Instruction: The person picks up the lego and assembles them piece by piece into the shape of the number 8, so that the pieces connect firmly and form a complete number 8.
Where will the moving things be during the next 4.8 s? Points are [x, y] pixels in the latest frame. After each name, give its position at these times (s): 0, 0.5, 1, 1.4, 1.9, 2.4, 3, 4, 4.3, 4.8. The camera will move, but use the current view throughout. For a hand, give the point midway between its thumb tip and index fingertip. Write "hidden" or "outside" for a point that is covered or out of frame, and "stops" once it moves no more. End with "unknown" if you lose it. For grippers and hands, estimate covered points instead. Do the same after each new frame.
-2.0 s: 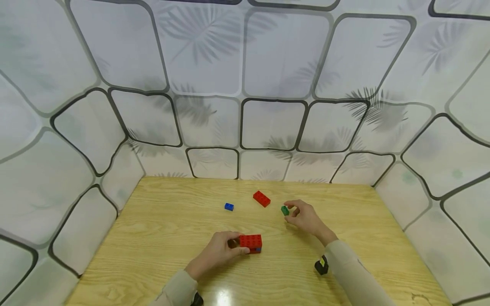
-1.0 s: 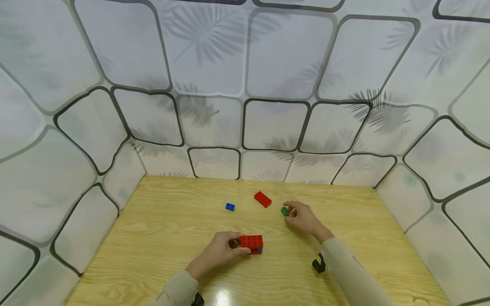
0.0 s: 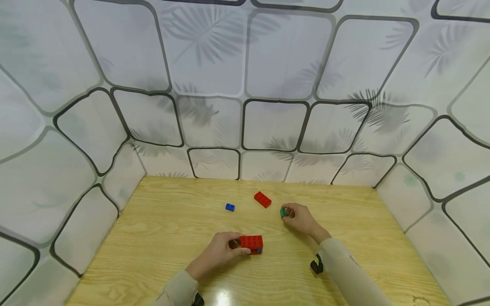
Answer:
small green lego brick: [283, 212] [283, 213] [282, 213] [281, 214] [278, 216] [273, 219] [267, 226] [264, 232] [262, 233] [262, 236]
right hand: [282, 212] [282, 213] [282, 214] [280, 214] [277, 216] [271, 221] [264, 227] [261, 234] stops

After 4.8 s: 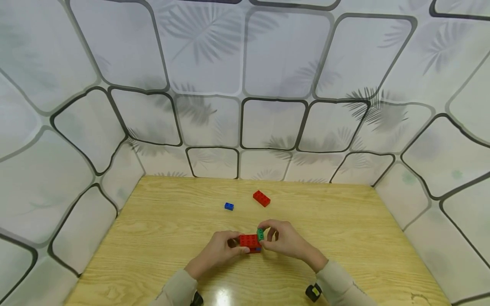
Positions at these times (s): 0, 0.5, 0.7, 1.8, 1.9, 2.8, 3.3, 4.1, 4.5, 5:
left hand: [249, 244] [249, 244] [249, 244] [249, 244] [249, 244] [249, 243] [249, 242] [249, 243] [245, 234] [228, 218]

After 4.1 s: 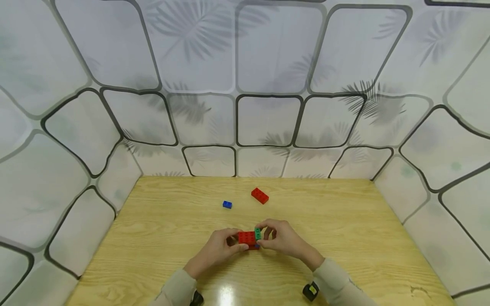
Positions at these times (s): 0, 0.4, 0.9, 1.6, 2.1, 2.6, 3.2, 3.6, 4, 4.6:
small blue lego brick: [227, 204] [227, 204] [227, 204] [227, 204] [226, 204] [226, 205] [224, 210] [228, 215] [232, 221] [235, 225]
left hand: [247, 241] [243, 232] [226, 216] [226, 207] [227, 205] [227, 207] [225, 212] [229, 218] [233, 224] [236, 228]

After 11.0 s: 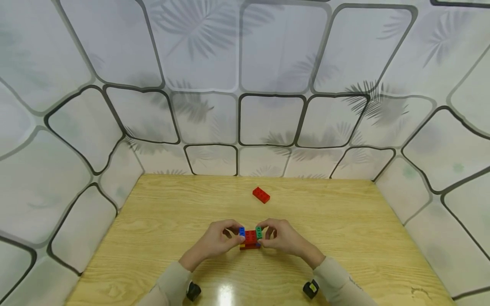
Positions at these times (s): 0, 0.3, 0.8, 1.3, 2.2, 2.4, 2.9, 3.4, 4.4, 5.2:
right hand: [257, 235] [257, 235] [257, 235] [257, 235] [257, 235] [257, 235] [257, 235] [260, 233] [265, 201] [265, 199]

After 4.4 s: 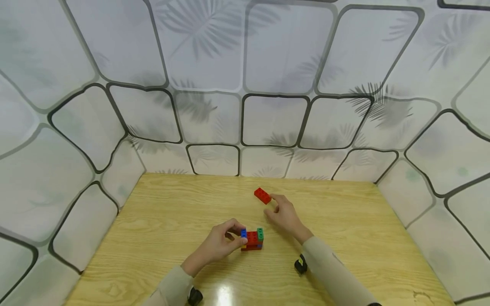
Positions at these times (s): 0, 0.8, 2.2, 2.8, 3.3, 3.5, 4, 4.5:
long red lego brick: [263, 196] [263, 196] [262, 199] [259, 206] [257, 214] [257, 216] [255, 223] [254, 226]
right hand: [267, 202] [267, 200] [267, 202] [265, 210] [263, 216] [262, 218] [261, 225] [260, 228]

